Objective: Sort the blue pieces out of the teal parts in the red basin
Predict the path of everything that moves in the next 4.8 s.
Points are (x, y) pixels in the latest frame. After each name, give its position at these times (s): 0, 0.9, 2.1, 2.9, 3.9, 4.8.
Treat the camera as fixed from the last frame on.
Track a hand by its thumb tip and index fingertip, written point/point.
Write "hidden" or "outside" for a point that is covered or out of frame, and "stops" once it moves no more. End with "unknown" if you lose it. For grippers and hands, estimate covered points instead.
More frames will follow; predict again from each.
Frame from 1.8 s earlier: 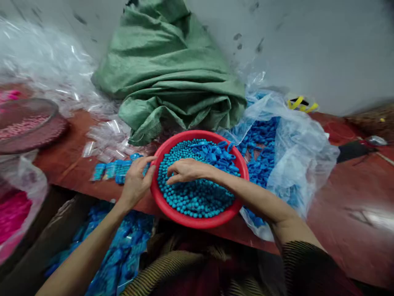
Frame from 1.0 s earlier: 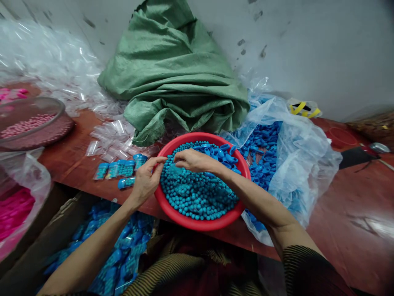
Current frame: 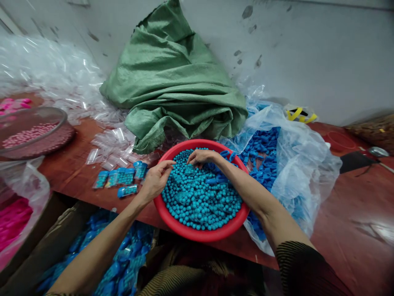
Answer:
small clear packet of teal and blue parts: hidden hidden hidden (187, 163) (195, 161) (194, 162)
left hand: (172, 168)/(176, 164) (178, 152)/(175, 151) (187, 161)/(185, 161) (190, 163)/(190, 158) (196, 163)/(194, 153) (196, 164)/(196, 152)
right hand: (190, 165)/(187, 166) (191, 168)/(185, 163) (195, 157)/(194, 160) (193, 161)/(189, 157) (199, 160)/(195, 155) (200, 159)/(194, 158)

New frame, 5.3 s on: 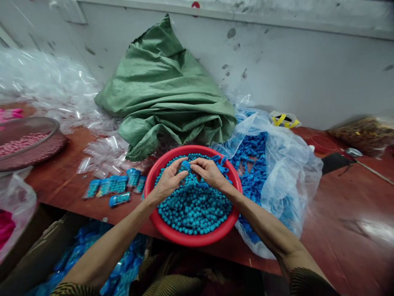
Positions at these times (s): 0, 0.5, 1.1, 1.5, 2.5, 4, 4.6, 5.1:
small clear packet of teal and blue parts: (185, 169) (185, 166) (181, 164) (181, 171) (118, 195) stops
small clear packet of teal and blue parts: hidden hidden hidden hidden (178, 167) (169, 175) (177, 169) (178, 170)
left hand: (190, 172)/(190, 159) (189, 167)/(186, 159) (186, 164)/(186, 152) (189, 169)/(187, 163) (179, 168)/(180, 163) (175, 170)/(173, 167) (181, 170)/(179, 160) (181, 172)/(181, 163)
right hand: (190, 165)/(186, 167) (193, 168)/(186, 162) (175, 186)/(177, 154) (177, 186)/(178, 161) (182, 168)/(179, 165) (181, 166)/(183, 166) (182, 166)/(175, 166) (184, 168)/(177, 163)

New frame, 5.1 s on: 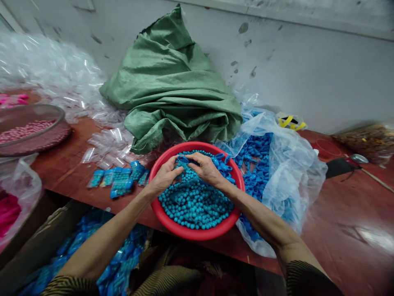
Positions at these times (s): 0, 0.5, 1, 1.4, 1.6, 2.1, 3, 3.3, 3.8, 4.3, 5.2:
red plastic basin of teal beads: (196, 190) (196, 190) (196, 190) (196, 190) (196, 190) (196, 190) (196, 190) (196, 190) (196, 190) (196, 190) (204, 196)
small clear packet of teal and blue parts: (182, 165) (184, 166) (186, 166) (186, 168) (187, 168) (186, 160) (186, 167) (182, 171) (180, 173) (133, 174) (141, 172)
left hand: (186, 167)/(186, 159) (188, 168)/(187, 157) (189, 167)/(189, 154) (191, 170)/(191, 159) (192, 169)/(191, 161) (191, 164)/(190, 154) (192, 168)/(192, 159) (188, 167)/(188, 160) (188, 167)/(188, 162) (127, 168)/(121, 159) (165, 170)/(166, 163)
right hand: (189, 164)/(182, 159) (191, 164)/(187, 163) (192, 165)/(189, 168) (193, 168)/(189, 170) (193, 170)/(189, 171) (194, 157)/(190, 152) (182, 180)/(184, 158) (178, 183)/(180, 162) (176, 186)/(177, 163) (242, 165)/(243, 159) (251, 190)/(248, 182)

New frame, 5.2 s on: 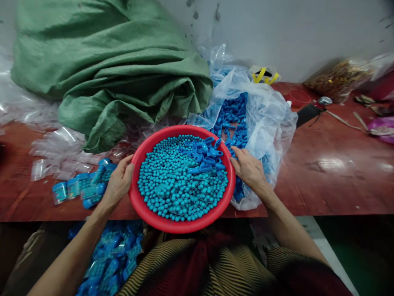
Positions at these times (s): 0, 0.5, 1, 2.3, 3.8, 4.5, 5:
small clear packet of teal and blue parts: hidden hidden (164, 154) (155, 162) (151, 152) (157, 153) (155, 154)
left hand: (133, 164)/(135, 155) (171, 164)/(174, 155) (168, 149)/(166, 148) (165, 157)/(165, 154) (157, 152)/(156, 142) (165, 146)/(163, 138) (161, 147)/(157, 143)
right hand: (228, 159)/(225, 151) (206, 175)/(203, 172) (186, 150)/(184, 148) (180, 146)/(181, 151) (169, 148)/(162, 145) (156, 166)/(153, 139) (161, 165)/(154, 142)

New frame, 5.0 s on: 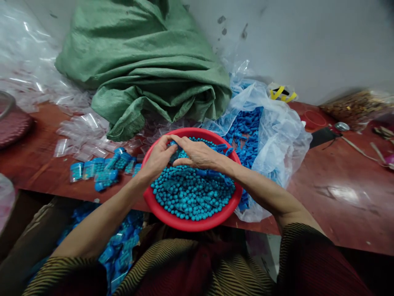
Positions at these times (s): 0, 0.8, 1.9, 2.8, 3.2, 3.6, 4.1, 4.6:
small clear packet of teal and blue parts: (175, 150) (123, 177) stops
small clear packet of teal and blue parts: hidden (189, 158) (186, 152) (179, 156) (184, 151) (183, 151) (184, 146) (182, 151)
left hand: (179, 144)/(176, 140) (189, 160)/(191, 157) (189, 152)/(186, 150) (185, 155)/(181, 153) (188, 153)/(186, 140) (187, 152)/(185, 144) (190, 149)/(187, 135) (191, 148)/(189, 138)
right hand: (176, 161)/(173, 139) (200, 158)/(198, 161) (200, 151)/(199, 147) (195, 152)/(193, 154) (190, 148)/(189, 152) (192, 153)/(186, 152) (182, 154)/(176, 136) (177, 165)/(177, 130)

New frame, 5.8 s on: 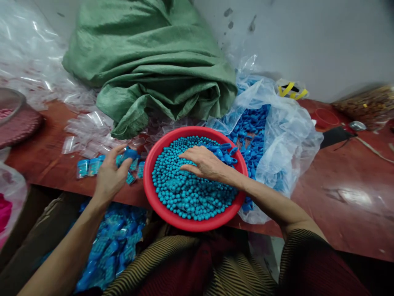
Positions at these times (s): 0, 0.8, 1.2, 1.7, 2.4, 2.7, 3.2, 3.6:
small clear packet of teal and blue parts: (125, 159) (122, 171) stops
small clear packet of teal and blue parts: hidden hidden (175, 158) (178, 158) (179, 158) (183, 154) stops
left hand: (136, 158)/(135, 146) (174, 164)/(175, 162) (182, 153)/(179, 153) (182, 154)/(183, 150) (186, 155)/(185, 152) (187, 155)/(187, 146) stops
right hand: (181, 168)/(178, 157) (199, 146)/(200, 144) (199, 151)/(197, 145) (205, 151)/(199, 152) (197, 152)/(196, 150) (190, 153)/(187, 156) (188, 155)/(186, 158) (193, 146)/(188, 137)

